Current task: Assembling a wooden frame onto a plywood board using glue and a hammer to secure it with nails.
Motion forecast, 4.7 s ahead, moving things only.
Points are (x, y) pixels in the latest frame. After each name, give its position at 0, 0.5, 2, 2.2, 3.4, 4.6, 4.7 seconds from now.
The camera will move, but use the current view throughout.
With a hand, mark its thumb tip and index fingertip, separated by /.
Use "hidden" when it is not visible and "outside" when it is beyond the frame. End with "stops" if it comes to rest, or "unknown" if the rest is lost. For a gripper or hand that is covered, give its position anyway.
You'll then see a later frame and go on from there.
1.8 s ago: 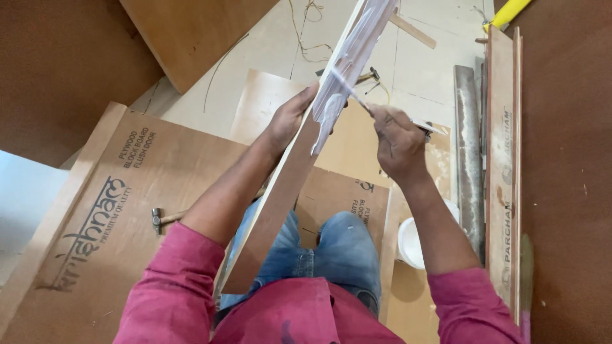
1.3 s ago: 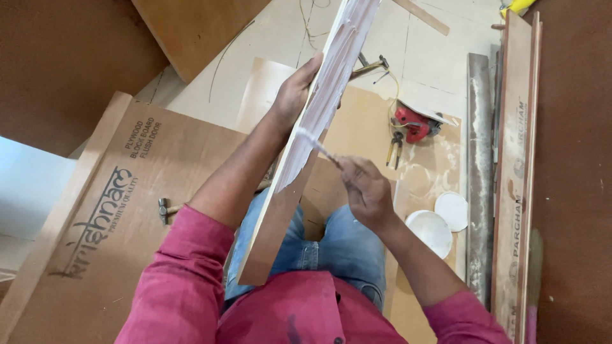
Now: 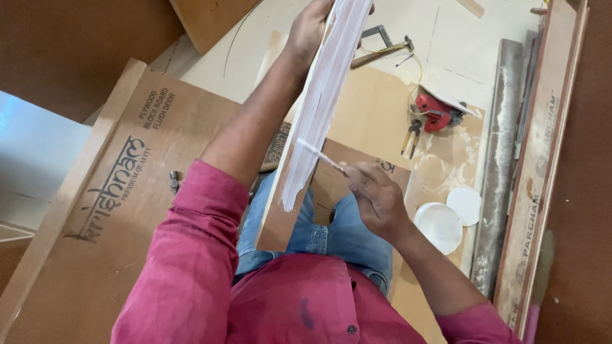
long wooden strip: (316, 115) (313, 120) hidden (319, 123) (312, 116) (406, 53) (408, 55)
flat glue spreader stick: (346, 173) (366, 164) (354, 203) (355, 165) (354, 192) (490, 35) (515, 15)
right hand: (354, 187)/(343, 171) (371, 174)/(367, 150) (363, 211)/(350, 199) (365, 181)/(353, 165) (356, 201)/(346, 191) (486, 45)/(496, 22) (516, 24)/outside

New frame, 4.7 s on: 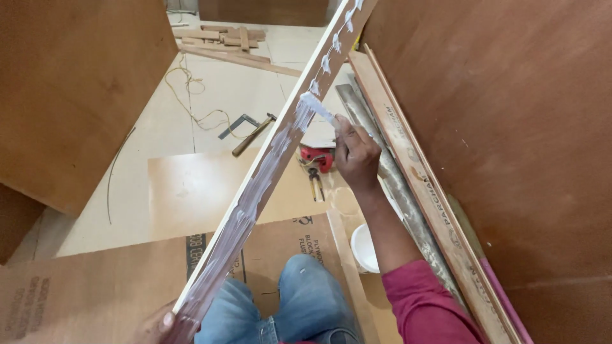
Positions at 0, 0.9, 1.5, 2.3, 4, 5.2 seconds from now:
long wooden strip: (282, 145) (248, 180) (223, 206) (225, 244) (260, 232) (249, 235)
flat glue spreader stick: (337, 124) (414, 78) (422, 285) hidden (451, 282) (451, 282)
right hand: (340, 129)/(340, 113) (412, 90)/(415, 76) (393, 266)/(390, 257) (343, 262)/(344, 241) (370, 213)/(370, 213) (359, 221)/(362, 214)

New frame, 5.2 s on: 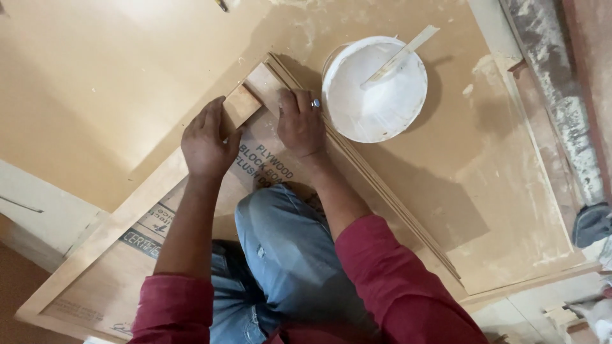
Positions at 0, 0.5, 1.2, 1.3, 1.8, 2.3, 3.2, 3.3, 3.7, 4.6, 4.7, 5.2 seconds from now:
long wooden strip: (143, 196) (134, 202) (159, 161) stops
wooden-handled hammer: (139, 285) (139, 285) (139, 285) (139, 285) (107, 273) (283, 189) (350, 114) (351, 108) (365, 109) (350, 106) (350, 96) (345, 101)
small nail: hidden hidden hidden hidden hidden hidden (250, 79) (254, 65) (265, 66) stops
left hand: (239, 129)/(220, 98) (236, 76)/(240, 103) (129, 216)/(121, 211) (101, 263)/(92, 261) (86, 330)/(73, 324) (176, 233)/(173, 227) (256, 73)/(254, 66) (261, 63)/(258, 52) (274, 61)/(273, 60) (279, 60)/(278, 51) (282, 60)/(279, 52) (277, 64)/(276, 53)
right hand: (281, 105)/(281, 91) (294, 104)/(293, 92) (323, 112)/(320, 102) (331, 118)/(326, 110) (126, 300)/(99, 297) (268, 243)/(285, 231) (343, 138)/(349, 107) (344, 136)/(349, 105) (351, 145)/(357, 108) (344, 141)/(339, 107) (345, 139)/(339, 104) (340, 139)/(335, 106)

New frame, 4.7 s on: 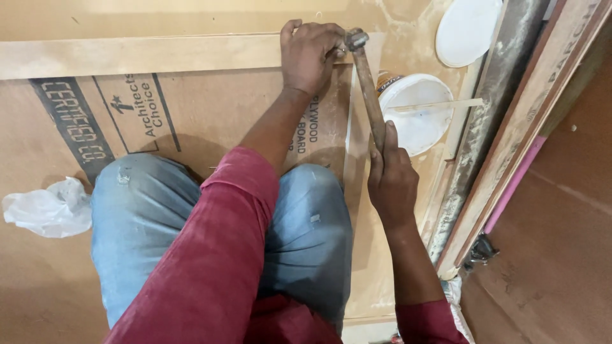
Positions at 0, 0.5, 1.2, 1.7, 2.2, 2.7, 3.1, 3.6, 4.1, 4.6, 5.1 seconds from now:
wooden-handled hammer: (374, 115) (365, 115) (445, 58) (441, 36) (448, 63) (166, 22) hidden hidden hidden hidden hidden
left hand: (337, 52)/(341, 45) (329, 51)/(337, 43) (317, 78)/(307, 40) (317, 79)/(308, 41) (323, 92)/(314, 54) (41, 82)/(1, 21) outside outside outside outside outside
right hand: (374, 151)/(389, 124) (367, 149)/(381, 122) (442, 71)/(446, 39) (434, 45)/(422, 24) (434, 69)/(422, 47) (228, 60)/(216, 16) outside outside outside outside outside

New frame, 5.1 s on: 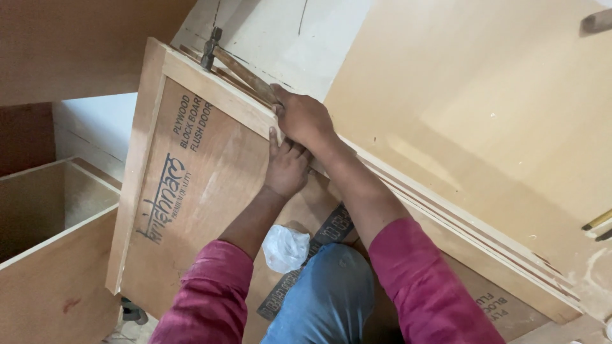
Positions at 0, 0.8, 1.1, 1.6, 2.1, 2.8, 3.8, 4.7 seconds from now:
wooden-handled hammer: (265, 93) (589, 337) outside (558, 339) (564, 340) outside (592, 330) outside
left hand: (309, 165)/(315, 143) (538, 262)/(560, 221) (588, 262)/(601, 228) (586, 260)/(600, 231) (591, 264)/(602, 234) (586, 265)/(596, 233) (588, 259)/(600, 227) (583, 254)/(593, 221)
right hand: (276, 110)/(275, 88) outside outside outside outside outside outside outside

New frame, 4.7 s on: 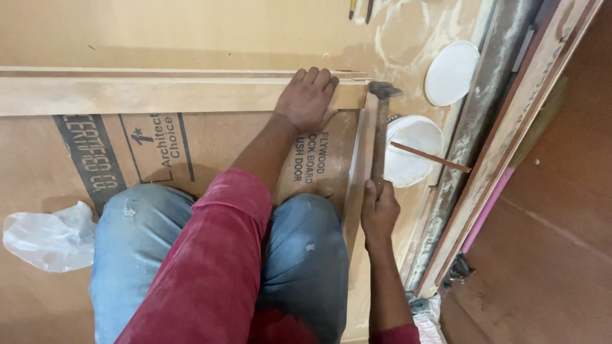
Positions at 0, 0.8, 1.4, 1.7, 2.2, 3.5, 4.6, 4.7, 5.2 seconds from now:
wooden-handled hammer: (378, 162) (378, 173) (360, 180) (340, 157) (348, 144) (329, 142) (329, 135) (335, 138) (389, 153)
small nail: hidden hidden (260, 294) (260, 294) (247, 198) (264, 51) (257, 51) (269, 46) (269, 46)
left hand: (336, 114)/(332, 81) (274, 111)/(272, 81) (162, 184)/(152, 170) (223, 179)/(223, 159) (234, 188)/(246, 182) (255, 36)/(258, 38) (253, 43)/(253, 27) (260, 63)/(244, 19) (265, 58)/(237, 18)
right hand: (366, 182)/(372, 187) (371, 187)/(375, 187) (351, 194)/(360, 195) (329, 175)/(342, 173) (337, 162)/(349, 159) (320, 167)/(323, 160) (309, 163)/(308, 158) (316, 167)/(314, 167) (330, 182)/(322, 177)

